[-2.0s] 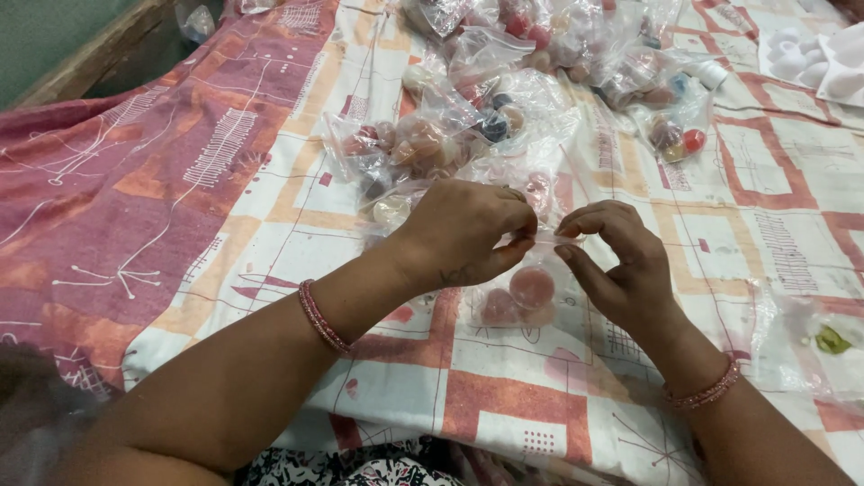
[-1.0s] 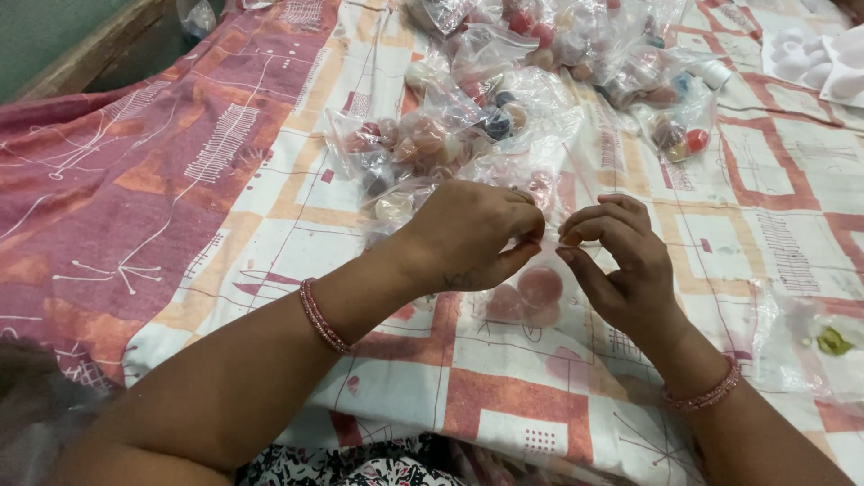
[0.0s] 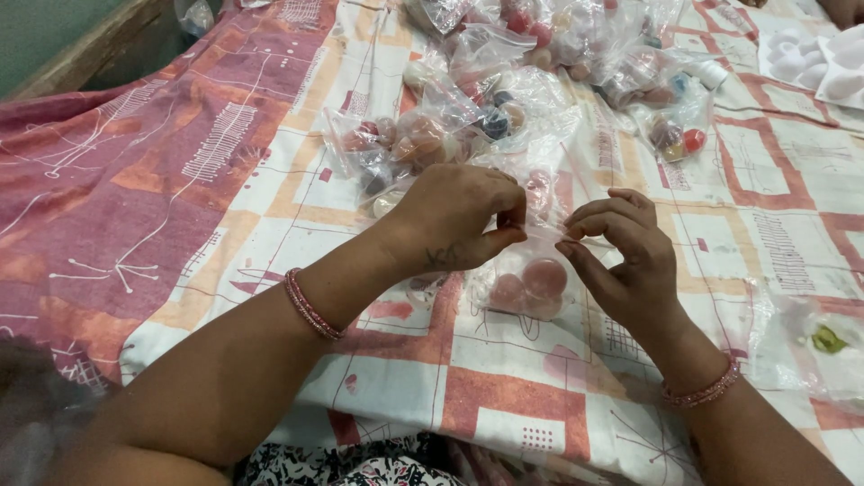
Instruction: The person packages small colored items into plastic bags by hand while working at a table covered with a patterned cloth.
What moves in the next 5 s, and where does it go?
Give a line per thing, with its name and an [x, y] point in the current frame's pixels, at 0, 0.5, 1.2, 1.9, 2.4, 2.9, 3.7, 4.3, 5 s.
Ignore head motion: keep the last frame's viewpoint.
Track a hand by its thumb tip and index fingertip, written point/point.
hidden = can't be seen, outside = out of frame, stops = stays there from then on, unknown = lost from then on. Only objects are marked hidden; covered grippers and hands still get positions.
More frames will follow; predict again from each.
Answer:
clear zip bag with pink round items: [525, 281] [528, 279] [526, 284] [528, 260] [527, 252] [527, 251] [540, 252] [542, 259] [538, 265]
left hand: [521, 239]/[511, 225] [522, 237]/[512, 224] [540, 240]/[538, 229] [511, 208]/[504, 197] [502, 198]/[497, 190] [498, 201]/[494, 191] [518, 212]/[512, 202] [532, 220]/[521, 214] [537, 236]/[532, 219]
right hand: [559, 244]/[576, 238] [563, 241]/[580, 241] [555, 247]/[572, 244] [576, 228]/[593, 228] [589, 221]/[609, 223] [592, 219]/[605, 220] [605, 222]/[616, 218] [596, 231]/[608, 230] [579, 244]/[589, 238]

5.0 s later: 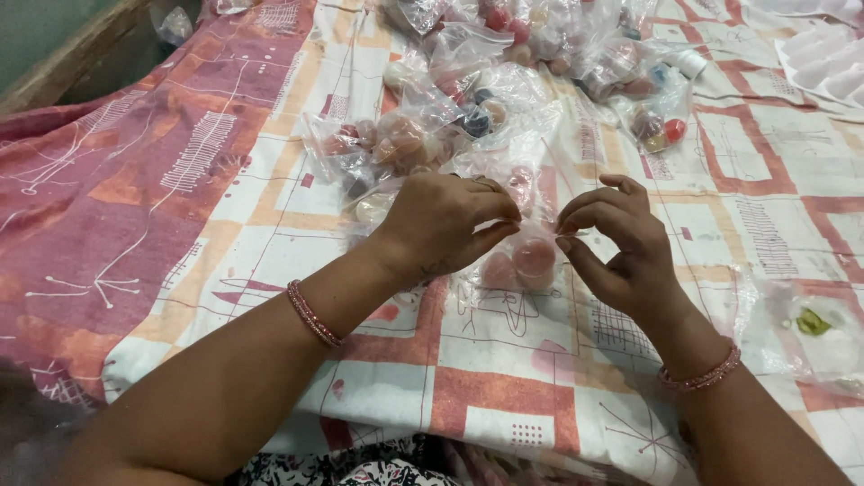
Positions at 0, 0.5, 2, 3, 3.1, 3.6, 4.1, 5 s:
clear zip bag with cream and pink round items: hidden hidden hidden [438, 177] [445, 187] [520, 228] [547, 237] [547, 260]
left hand: [517, 232]/[512, 215] [528, 233]/[521, 227] outside [415, 219]/[423, 209] [427, 193]/[428, 184] [504, 192]/[494, 197] [508, 208]/[502, 212] [530, 269]/[498, 228]
right hand: [560, 238]/[569, 232] [550, 248]/[560, 248] [546, 218]/[549, 209] [556, 232]/[556, 216] [556, 231]/[556, 215] [624, 218]/[570, 217] [607, 229]/[603, 221] [584, 225]/[580, 225]

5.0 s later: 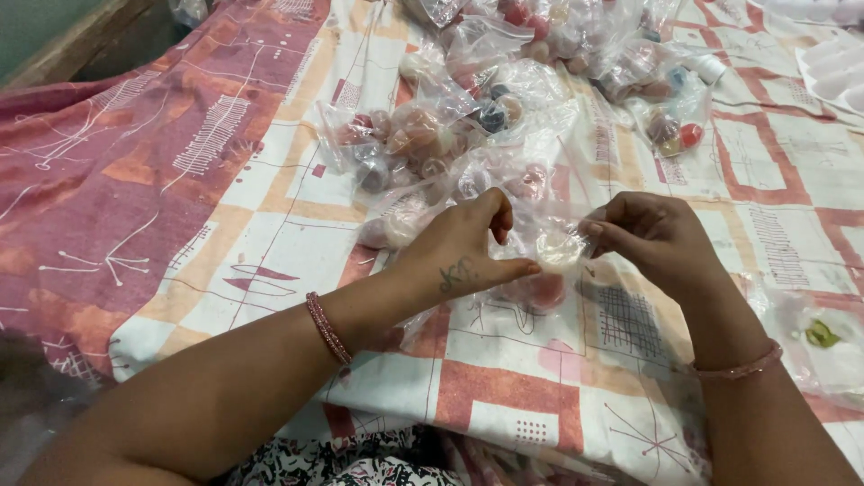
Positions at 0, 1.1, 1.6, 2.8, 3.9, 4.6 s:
clear zip bag with cream and pink round items: [551, 262] [548, 272] [540, 275] [540, 276] [541, 268] [554, 251]
left hand: [533, 271]/[502, 227] [529, 239]/[519, 231] [528, 246]/[519, 237] [530, 245]/[522, 237] [525, 239]/[515, 231] [539, 268]/[528, 227]
right hand: [590, 228]/[586, 228] [600, 233]/[595, 226] [587, 242]/[589, 230] [567, 241]/[573, 235] [564, 237]/[574, 228] [581, 227]/[584, 222]

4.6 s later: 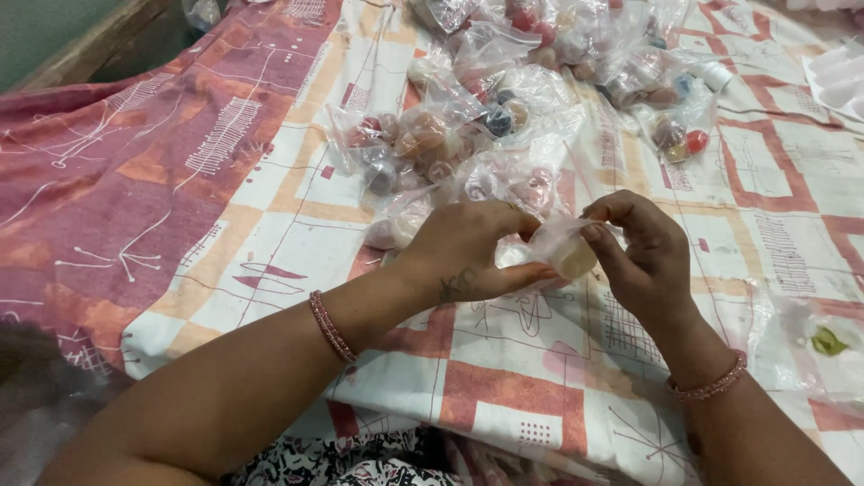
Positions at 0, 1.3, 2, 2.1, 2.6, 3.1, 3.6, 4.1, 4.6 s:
clear zip bag with cream and pink round items: [560, 252] outside hidden hidden hidden hidden hidden hidden hidden
clear zip bag with peach and mauve round items: [396, 225] [396, 225] [396, 225] [396, 225] [464, 243] [591, 192] [620, 228] [579, 260] [545, 290]
left hand: [545, 269]/[534, 228] outside [384, 267]/[386, 223] [408, 276]/[420, 239] [431, 230]/[423, 223] [545, 152]/[557, 161] [522, 149]/[555, 202] [550, 214]/[545, 216] [527, 221]/[522, 231]
right hand: [587, 228]/[590, 224] [600, 203]/[596, 217] [582, 238]/[582, 233] [580, 242]/[581, 235] [584, 243]/[584, 233] [709, 196]/[617, 202] [687, 195]/[691, 183] [630, 219]/[624, 213] [615, 230]/[617, 227]

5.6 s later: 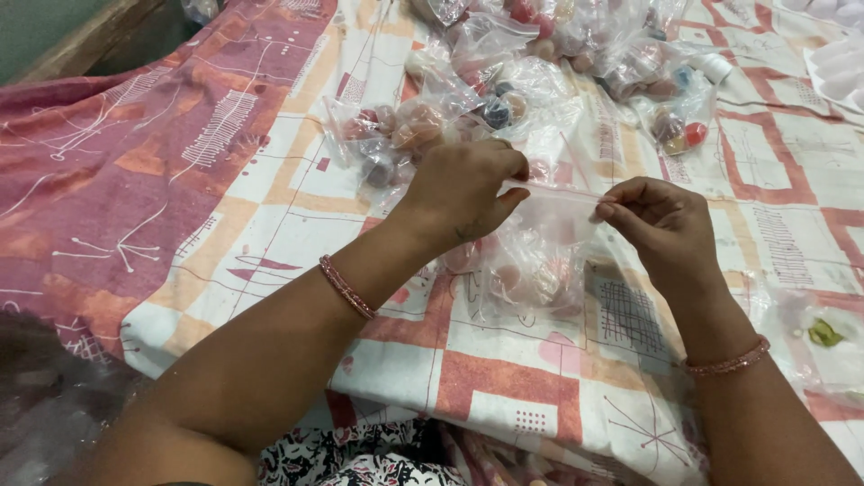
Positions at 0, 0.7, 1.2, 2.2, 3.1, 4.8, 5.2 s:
clear zip bag with peach and mauve round items: [536, 257] [531, 279] [531, 277] [536, 271] [542, 268] hidden hidden
left hand: [525, 194]/[518, 185] [553, 215]/[545, 211] [556, 213]/[545, 212] [545, 200]/[534, 201] [540, 201]/[530, 199] [65, 215]/[21, 170] [504, 243]/[501, 215]
right hand: [605, 210]/[604, 203] [574, 222]/[583, 216] [575, 222]/[585, 215] [584, 212]/[595, 210] [577, 211]/[587, 213] [621, 185]/[602, 185] [608, 201]/[600, 201]

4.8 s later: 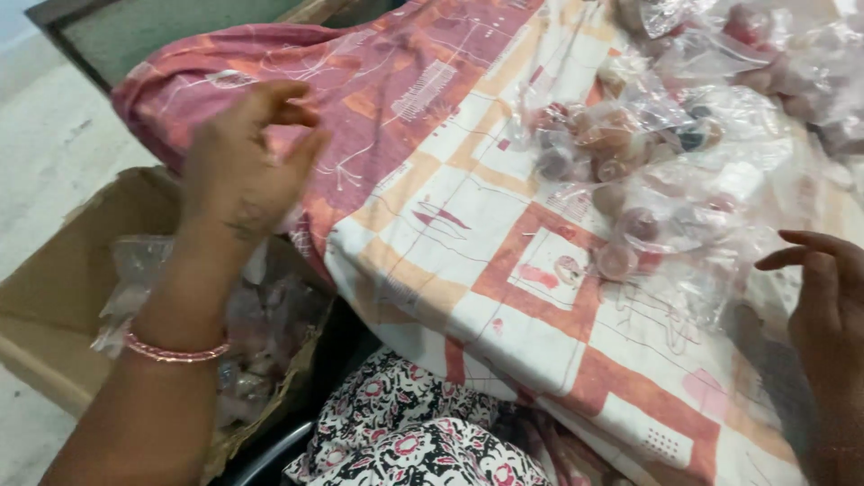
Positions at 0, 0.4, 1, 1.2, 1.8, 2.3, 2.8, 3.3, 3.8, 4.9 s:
clear zip bag with red and mauve round items: [648, 240] [648, 240] [715, 249] [745, 231] [709, 280] [713, 285] [713, 286] [707, 290] stops
left hand: [334, 139]/[316, 99] [673, 268]/[677, 240] [732, 201]/[707, 201] [731, 179]/[717, 190] [709, 206]/[691, 203] [717, 205]/[705, 199] [725, 215]/[718, 205] [736, 228]/[730, 218] [745, 239]/[736, 222] [744, 250]/[715, 231]
right hand: [830, 247]/[798, 241] [808, 258]/[793, 256] [809, 266]/[807, 244] [800, 273]/[796, 259] [824, 259]/[816, 258] [838, 263]/[839, 254] [820, 265]/[825, 256] [796, 267]/[804, 260] [791, 266]/[803, 260] [778, 262]/[804, 265]

